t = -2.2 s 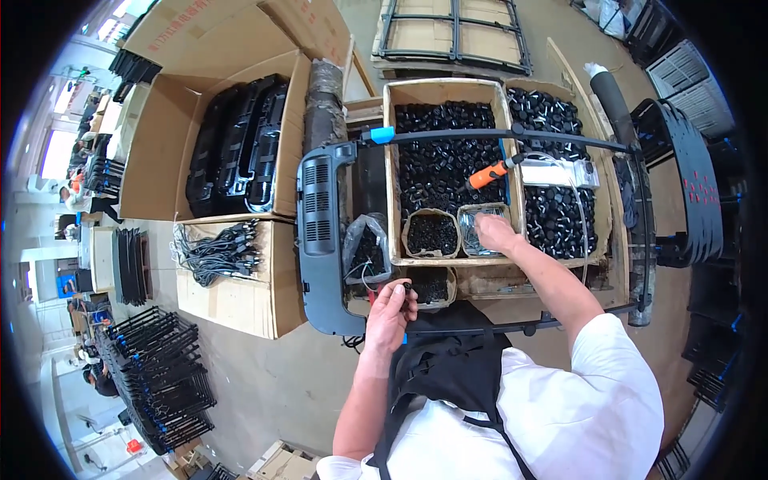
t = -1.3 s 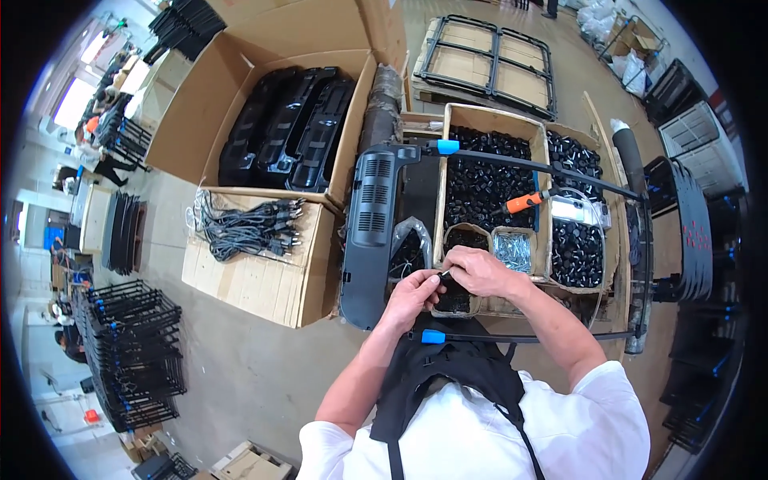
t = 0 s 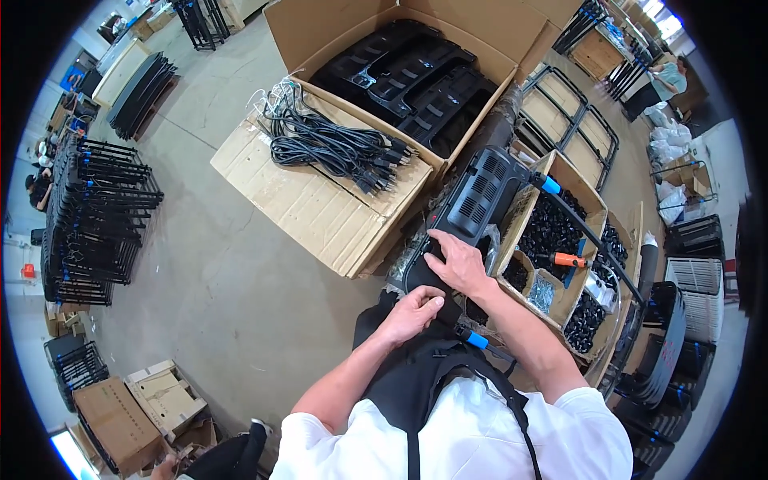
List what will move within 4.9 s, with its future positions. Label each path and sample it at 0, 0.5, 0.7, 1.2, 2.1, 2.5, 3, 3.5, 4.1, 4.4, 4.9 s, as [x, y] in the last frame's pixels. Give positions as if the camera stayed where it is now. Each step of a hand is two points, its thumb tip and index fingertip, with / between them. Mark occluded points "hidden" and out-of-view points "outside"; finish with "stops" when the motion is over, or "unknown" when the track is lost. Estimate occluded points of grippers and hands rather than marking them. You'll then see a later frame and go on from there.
left hand: [443, 301]/[446, 299] [451, 288]/[456, 280] [457, 279]/[463, 274] [467, 268]/[475, 270] [469, 258]/[479, 263] [480, 269]/[488, 274] [478, 274]/[485, 278] [490, 275]/[495, 280] [490, 287]/[495, 292] [502, 295]/[505, 301] [505, 268]/[508, 273]
right hand: [430, 256]/[432, 239] [466, 244]/[458, 237] [467, 253]/[459, 246] [474, 261]/[473, 254] [477, 174]/[480, 167] [478, 170]/[477, 161] [476, 167]/[474, 158] [482, 170]/[478, 157] [518, 281]/[520, 272] [502, 285]/[501, 268] [503, 278]/[500, 274]

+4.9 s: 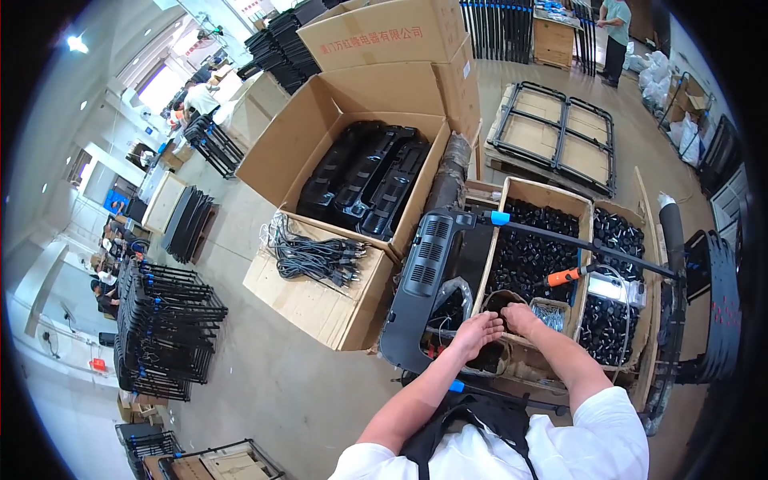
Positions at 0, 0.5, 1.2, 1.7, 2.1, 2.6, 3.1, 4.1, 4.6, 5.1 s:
orange pneumatic screwdriver: [563, 277] [563, 277] [553, 275] [546, 271] [493, 269] [467, 262] [447, 243] [419, 214] [429, 233] [434, 251]
left hand: [487, 312]/[497, 315] [484, 300]/[499, 298] [488, 326]/[493, 327] [469, 307]/[478, 310] [449, 274]/[460, 275] [440, 267]/[449, 266] [434, 256]/[446, 254] [439, 277]/[450, 277] [427, 271]/[438, 270] [421, 267]/[431, 264]
right hand: [507, 320]/[504, 317] [500, 319]/[492, 309] [542, 275]/[554, 273] [529, 274]/[538, 264] [481, 276]/[490, 254] [457, 268]/[470, 246] [438, 252]/[446, 229] [414, 225]/[418, 211] [420, 242]/[427, 219] [426, 260]/[435, 237]

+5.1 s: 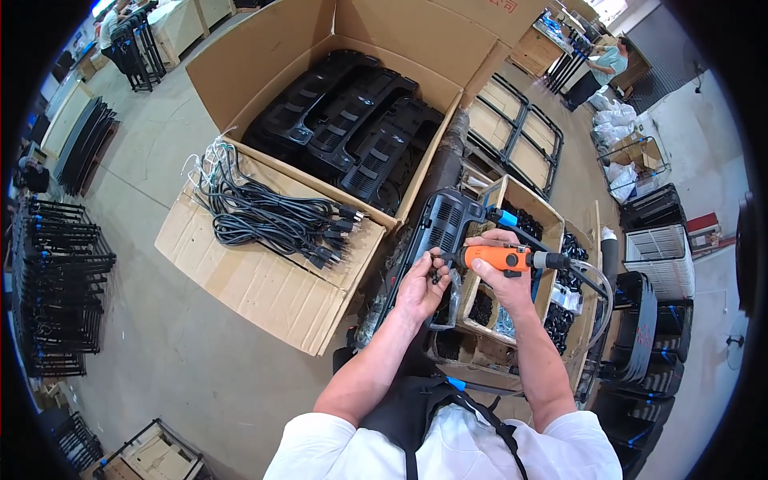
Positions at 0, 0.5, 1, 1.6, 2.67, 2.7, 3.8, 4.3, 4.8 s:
orange pneumatic screwdriver: [498, 258] [475, 224] [460, 216] [497, 280] [483, 335] [483, 335] [436, 306] [465, 324] [461, 330]
left hand: [423, 252]/[436, 251] [447, 284]/[458, 284] [441, 302]/[453, 306] [423, 318]/[436, 324] [404, 329]/[418, 325] [405, 329]/[418, 325] [409, 330]/[422, 326] [391, 320]/[405, 320] [392, 320]/[403, 318]
right hand: [476, 262]/[486, 236] [456, 231]/[465, 208] [441, 224]/[446, 212] [476, 286]/[483, 257] [465, 347]/[468, 317] [464, 347]/[467, 317] [415, 315]/[415, 299] [442, 336]/[446, 303] [442, 342]/[444, 311]

